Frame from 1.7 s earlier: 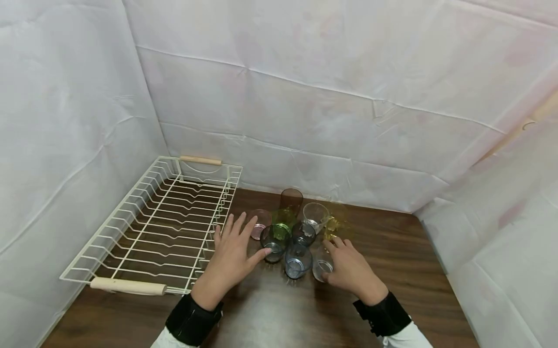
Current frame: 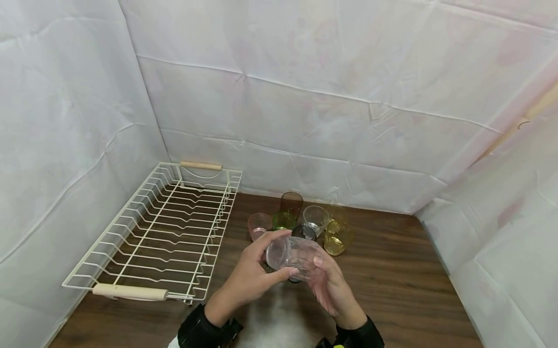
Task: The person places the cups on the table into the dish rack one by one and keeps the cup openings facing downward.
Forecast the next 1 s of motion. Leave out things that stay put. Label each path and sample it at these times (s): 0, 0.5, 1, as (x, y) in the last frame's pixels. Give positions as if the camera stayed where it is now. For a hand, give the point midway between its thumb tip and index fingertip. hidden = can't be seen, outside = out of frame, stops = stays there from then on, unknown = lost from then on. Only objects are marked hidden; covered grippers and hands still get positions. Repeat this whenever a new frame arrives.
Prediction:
clear glass cup: (294, 257) (289, 255) (228, 222)
left hand: (293, 252) (289, 249) (228, 214)

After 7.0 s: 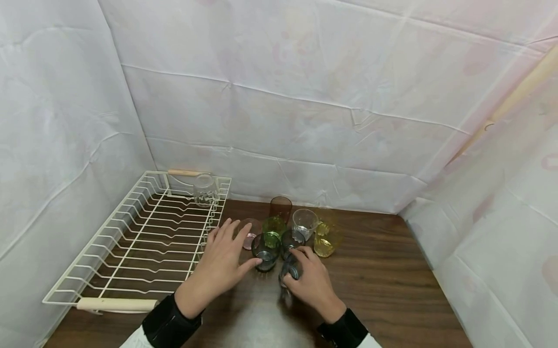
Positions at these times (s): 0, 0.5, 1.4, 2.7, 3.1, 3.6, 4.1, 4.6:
blue glass cup: (290, 271) (294, 275) (314, 255) (308, 257) (309, 258) (308, 260) (304, 258) (288, 254)
left hand: (253, 244) (257, 247) (257, 251) (291, 252) (313, 258) (312, 262) (306, 258) (289, 249)
right hand: (288, 264) (295, 264) (324, 248) (317, 250) (316, 250) (315, 252) (310, 250) (302, 249)

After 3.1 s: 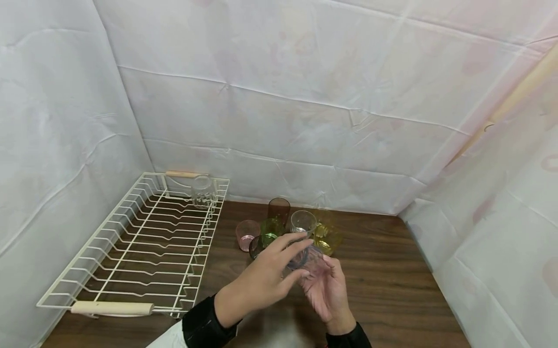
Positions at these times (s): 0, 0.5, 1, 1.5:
blue glass cup: (307, 261) (305, 262) (301, 260) (285, 257)
left hand: (310, 260) (309, 265) (303, 261) (286, 252)
right hand: (314, 252) (313, 255) (308, 252) (300, 251)

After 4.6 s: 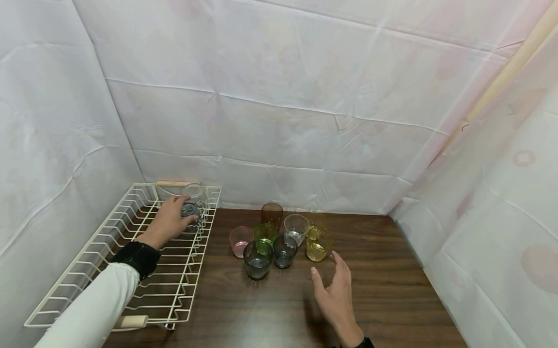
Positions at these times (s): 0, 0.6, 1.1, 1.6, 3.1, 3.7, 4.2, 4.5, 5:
left hand: (189, 208) (189, 209) (189, 211) (189, 212) (234, 272) (235, 276) (238, 274) stops
right hand: (323, 262) (323, 263) (323, 262) (323, 256) (315, 237) (315, 238) (315, 238) (315, 237) (324, 236)

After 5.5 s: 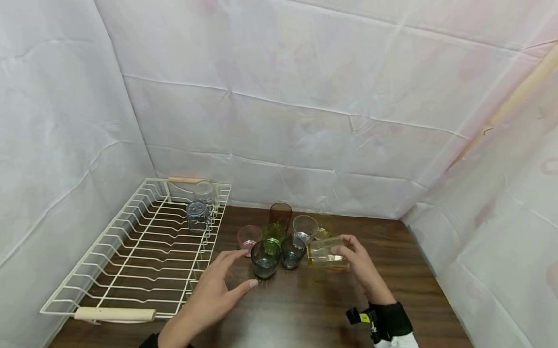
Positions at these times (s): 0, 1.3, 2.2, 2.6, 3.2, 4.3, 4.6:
yellow glass cup: (328, 253) (320, 256) (304, 266) (299, 269) (294, 270) (243, 259) (204, 242)
left hand: (251, 267) (250, 272) (290, 265) (300, 264) (298, 265) (240, 252) (198, 235)
right hand: (334, 244) (323, 248) (310, 261) (306, 266) (299, 265) (300, 249) (309, 242)

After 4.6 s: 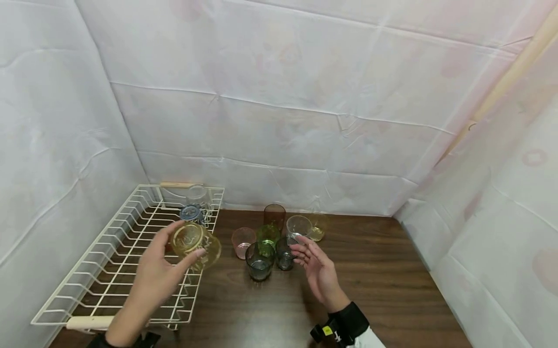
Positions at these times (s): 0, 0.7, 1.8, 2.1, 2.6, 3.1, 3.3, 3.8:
yellow glass cup: (196, 245) (176, 249) (184, 240) (184, 240) (185, 241) (184, 240) (183, 241) (180, 242)
left hand: (190, 238) (168, 243) (177, 236) (177, 234) (177, 233) (178, 233) (175, 231) (160, 231)
right hand: (303, 241) (302, 240) (301, 244) (301, 245) (300, 247) (298, 249) (296, 248) (273, 253)

